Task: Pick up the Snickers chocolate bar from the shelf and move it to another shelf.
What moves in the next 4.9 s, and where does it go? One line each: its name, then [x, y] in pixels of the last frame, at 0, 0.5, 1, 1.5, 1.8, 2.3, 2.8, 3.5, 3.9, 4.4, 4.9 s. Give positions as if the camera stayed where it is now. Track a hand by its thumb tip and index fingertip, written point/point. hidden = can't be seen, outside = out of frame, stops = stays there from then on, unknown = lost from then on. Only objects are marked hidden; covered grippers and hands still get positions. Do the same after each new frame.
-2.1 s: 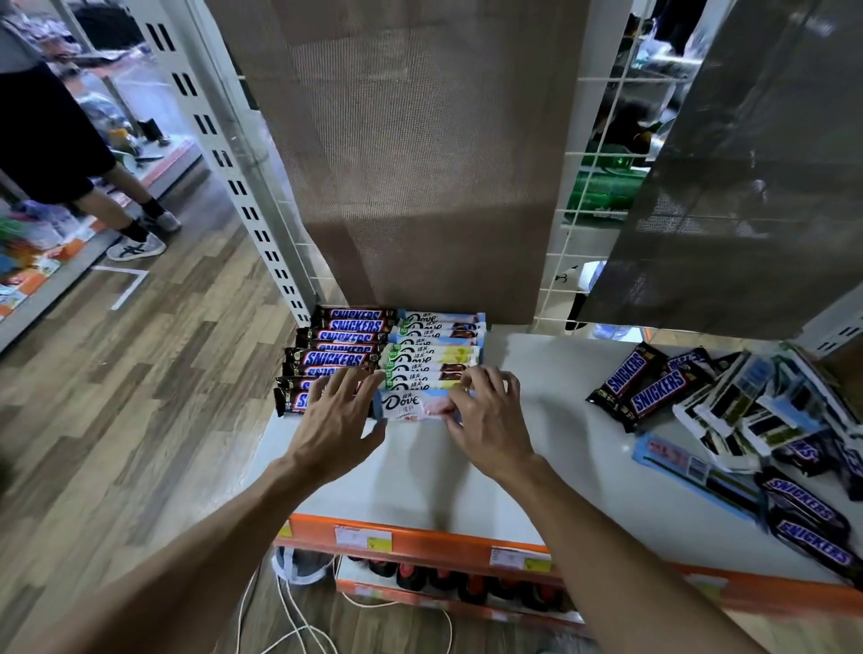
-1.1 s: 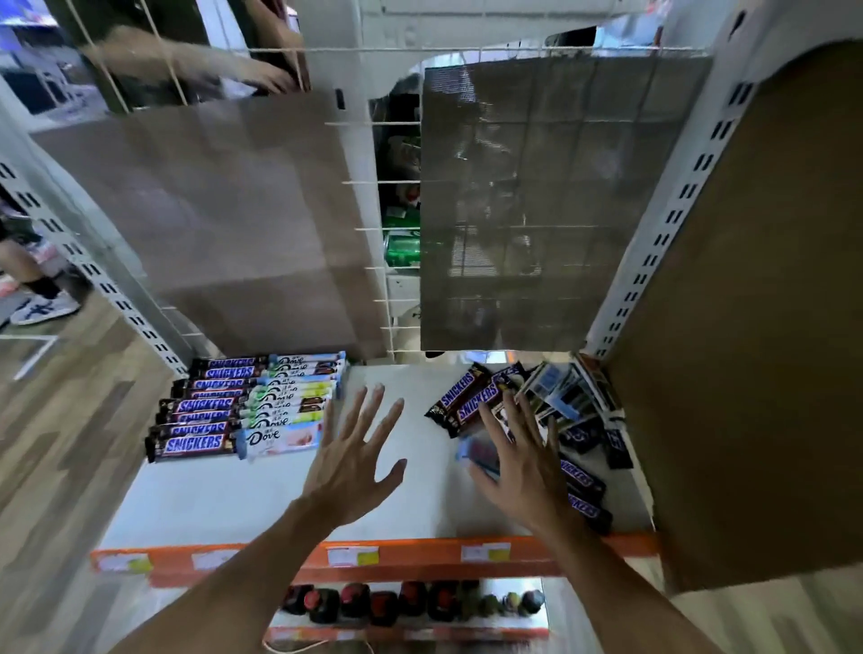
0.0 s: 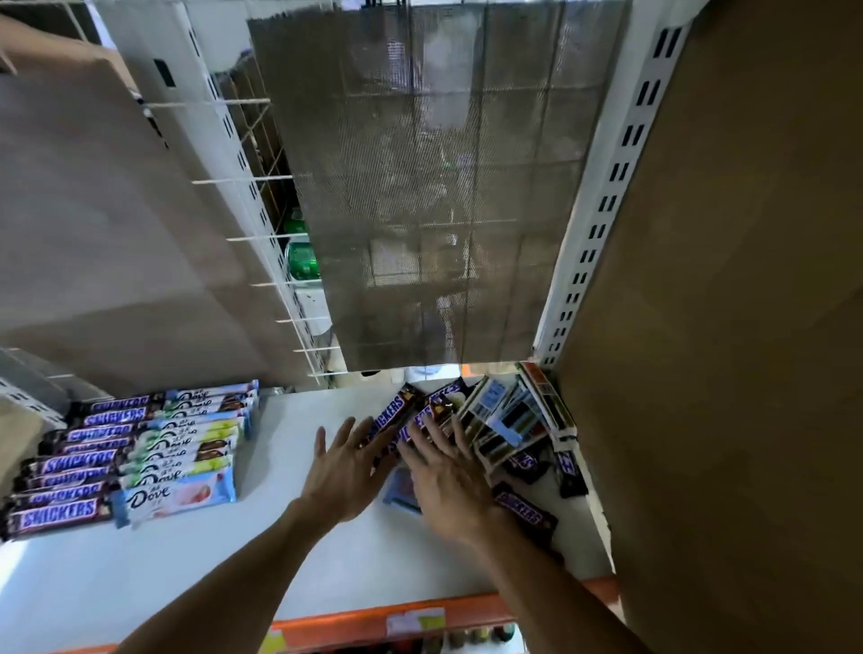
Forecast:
long Snickers bar: [392, 413] [349, 445] [314, 523] [320, 535] [319, 530] [312, 547] [305, 542] [305, 546] [317, 545] [298, 552] [302, 555]
long Snickers bar: [426, 418] [387, 454] [362, 514] [369, 523] [380, 523] [409, 526] [400, 538] [381, 537] [395, 530] [376, 522] [372, 522]
left hand: [394, 457]/[392, 427] [318, 509]/[343, 472] [297, 582]/[322, 531] [270, 555]/[302, 495] [264, 539]/[302, 494] [260, 582]/[277, 545] [268, 580]/[252, 543] [268, 570]/[279, 525] [282, 609]/[318, 549] [244, 571]/[250, 548] [280, 591]/[272, 555]
right hand: [412, 485]/[401, 433] [379, 502]/[363, 462] [358, 561]/[357, 543] [380, 559]/[395, 523] [399, 550]/[409, 524] [426, 544]/[434, 517] [400, 542]/[398, 524] [387, 557]/[411, 518] [423, 566]/[435, 535] [405, 571]/[414, 525] [397, 571]/[408, 528]

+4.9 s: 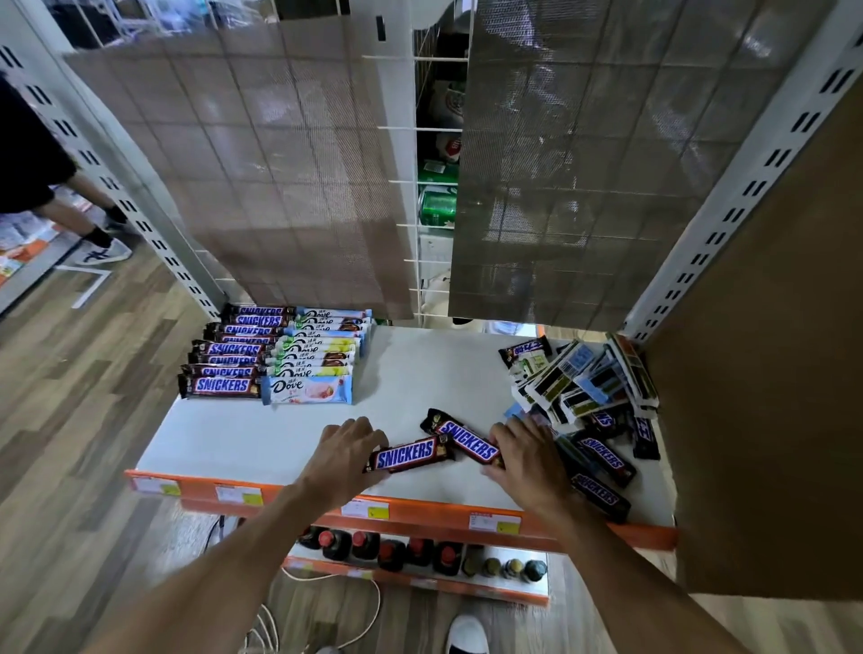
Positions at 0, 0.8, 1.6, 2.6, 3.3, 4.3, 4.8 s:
long Snickers bar: [405, 454] [346, 455] [225, 422] [225, 396] [214, 393] stops
long Snickers bar: [467, 440] [438, 445] [296, 450] [231, 417] [220, 406] stops
left hand: [387, 476]/[382, 449] [316, 481]/[319, 453] [186, 452]/[196, 422] [198, 408]/[202, 398] [149, 414]/[168, 397] [273, 427]/[266, 367] [409, 442]/[402, 377]
right hand: [482, 482]/[496, 451] [459, 485]/[466, 455] [311, 481]/[322, 452] [255, 432]/[253, 408] [251, 422]/[248, 406] [332, 422]/[355, 368] [460, 445]/[488, 384]

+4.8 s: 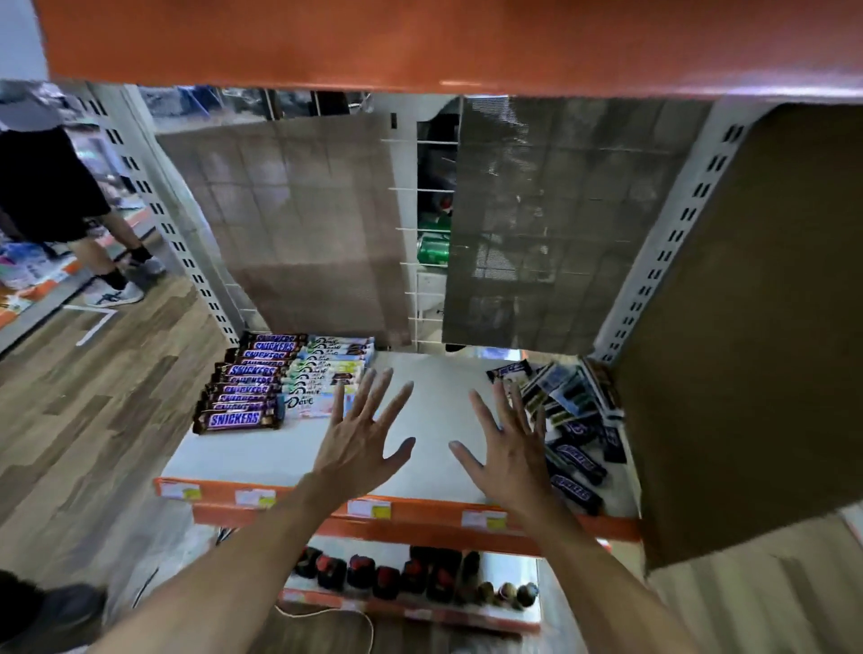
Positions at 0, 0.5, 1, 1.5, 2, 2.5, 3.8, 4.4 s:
short Snickers bar: [574, 492] [574, 492] [574, 492] [571, 491] [541, 489] [469, 461] [453, 462] [437, 462]
short Snickers bar: [578, 461] [578, 461] [578, 461] [574, 458] [580, 466] [533, 473] [511, 471] [496, 476]
left hand: [412, 438]/[406, 384] [490, 455]/[490, 402] [541, 502]/[546, 457] [542, 521]/[562, 485] [514, 516]/[522, 479] [472, 478]/[450, 457] [430, 491]/[432, 465] [419, 492]/[412, 469]
right hand: [454, 440]/[477, 390] [546, 453]/[568, 411] [590, 487]/[597, 460] [582, 490]/[590, 467] [585, 493]/[597, 473] [541, 503]/[550, 479] [504, 477]/[519, 463] [503, 485]/[511, 460]

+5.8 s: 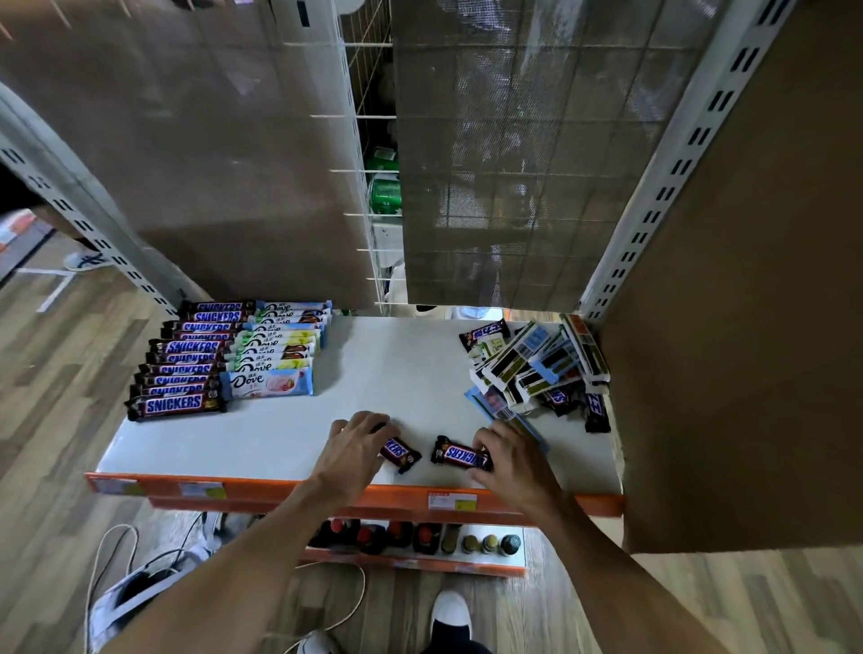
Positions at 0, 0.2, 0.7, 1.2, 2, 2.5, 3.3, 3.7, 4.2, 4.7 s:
short Snickers bar: [395, 452] [389, 449] [387, 446] [378, 438] [363, 398] [374, 417] [380, 423] [372, 393] [365, 366] [362, 330]
short Snickers bar: [461, 454] [462, 454] [457, 450] [449, 445] [412, 422] [436, 443] [428, 441] [407, 425] [391, 400] [382, 356]
left hand: [377, 471]/[392, 438] [371, 476]/[377, 441] [382, 477]/[372, 448] [369, 458]/[365, 436] [351, 414]/[346, 395] [363, 431]/[362, 412] [369, 434]/[366, 413] [365, 403]/[358, 385] [355, 373]/[351, 357] [358, 334]/[350, 318]
right hand: [465, 470]/[475, 447] [467, 471]/[477, 447] [463, 465]/[473, 444] [457, 460]/[463, 439] [417, 442]/[431, 421] [454, 433]/[451, 419] [443, 453]/[445, 429] [420, 442]/[427, 424] [403, 411]/[408, 392] [397, 366]/[400, 354]

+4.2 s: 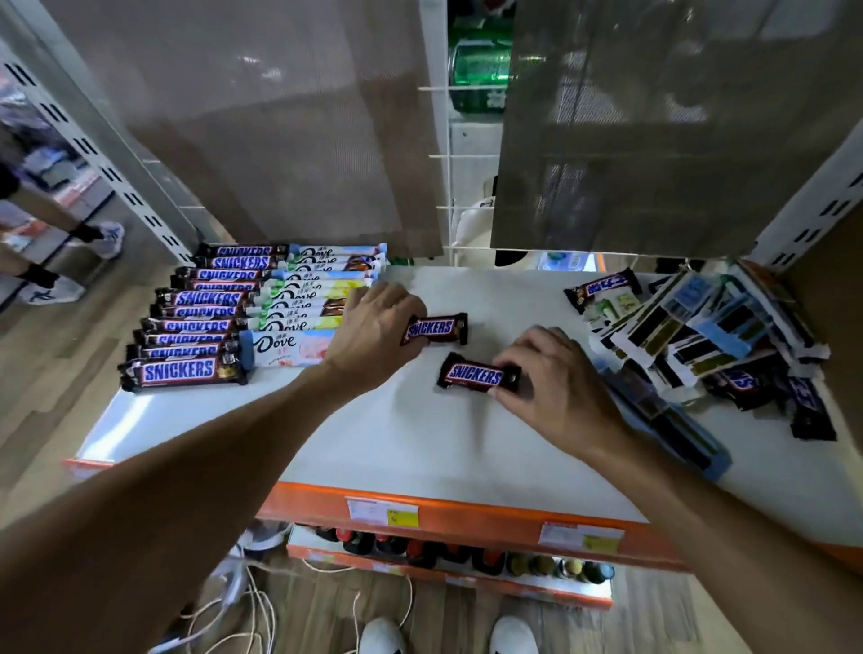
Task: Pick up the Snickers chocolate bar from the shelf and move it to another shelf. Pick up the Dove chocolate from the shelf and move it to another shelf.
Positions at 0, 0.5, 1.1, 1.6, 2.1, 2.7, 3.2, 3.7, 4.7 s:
short Snickers bar: [434, 329] [429, 281] [421, 262] [414, 256] stops
short Snickers bar: [477, 375] [461, 314] [433, 279] [417, 270] stops
left hand: [420, 337]/[415, 315] [422, 286]/[413, 264] [403, 271]/[402, 250] [393, 276]/[402, 246] [399, 279]/[398, 246] [405, 296]/[389, 234] [437, 334]/[412, 257] [563, 383]/[544, 271] [685, 457]/[672, 374]
right hand: [492, 393]/[498, 365] [478, 331]/[484, 312] [453, 286]/[453, 272] [431, 275]/[433, 260] [424, 277]/[434, 269] [441, 308]/[455, 255] [503, 323]/[526, 251] [646, 390]/[678, 292] [699, 499]/[714, 427]

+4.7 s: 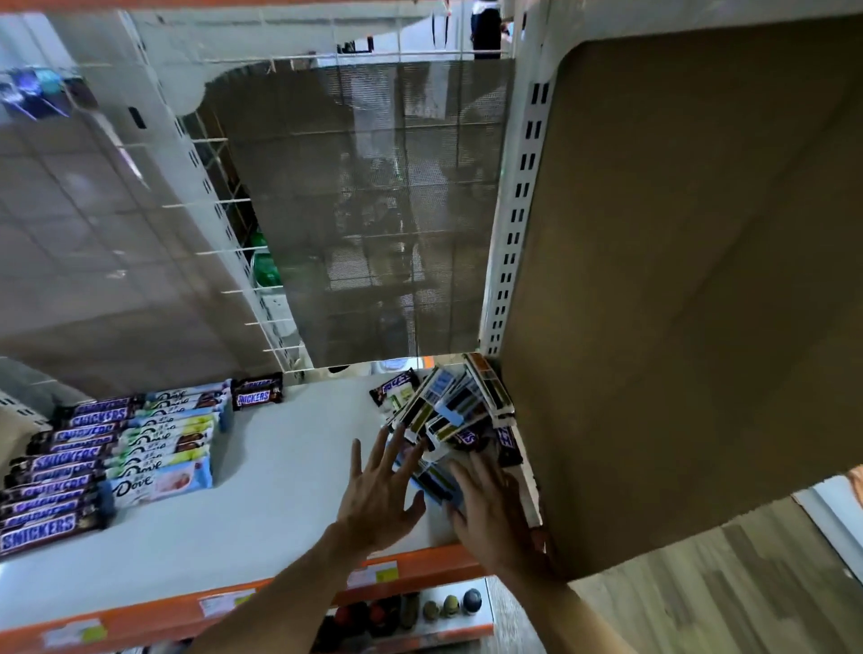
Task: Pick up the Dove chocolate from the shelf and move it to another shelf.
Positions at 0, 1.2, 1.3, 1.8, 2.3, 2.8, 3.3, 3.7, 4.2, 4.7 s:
white and dark Dove bar: [423, 402] [417, 414] [412, 419] [340, 495] [334, 493] [328, 487] [325, 489] [325, 488] [331, 495] [336, 501]
light blue and pink Dove bar: [434, 480] [436, 496] [429, 489] [406, 491] [396, 490] [398, 491] [398, 504] [395, 487] [410, 486] [419, 493]
left hand: [425, 501]/[421, 445] [409, 450]/[389, 427] [389, 467]/[374, 449] [311, 538]/[303, 508] [305, 516]/[305, 507] [315, 522]/[297, 497] [314, 524]/[294, 498] [310, 524]/[293, 501] [303, 527]/[318, 487] [299, 567]/[330, 513]
right hand: [444, 525]/[450, 474] [444, 548]/[448, 504] [454, 542]/[447, 503] [437, 547]/[429, 507] [418, 513]/[421, 482] [419, 520]/[425, 488] [422, 518]/[417, 486] [408, 477]/[414, 479] [420, 510]/[431, 484] [436, 512]/[443, 489]

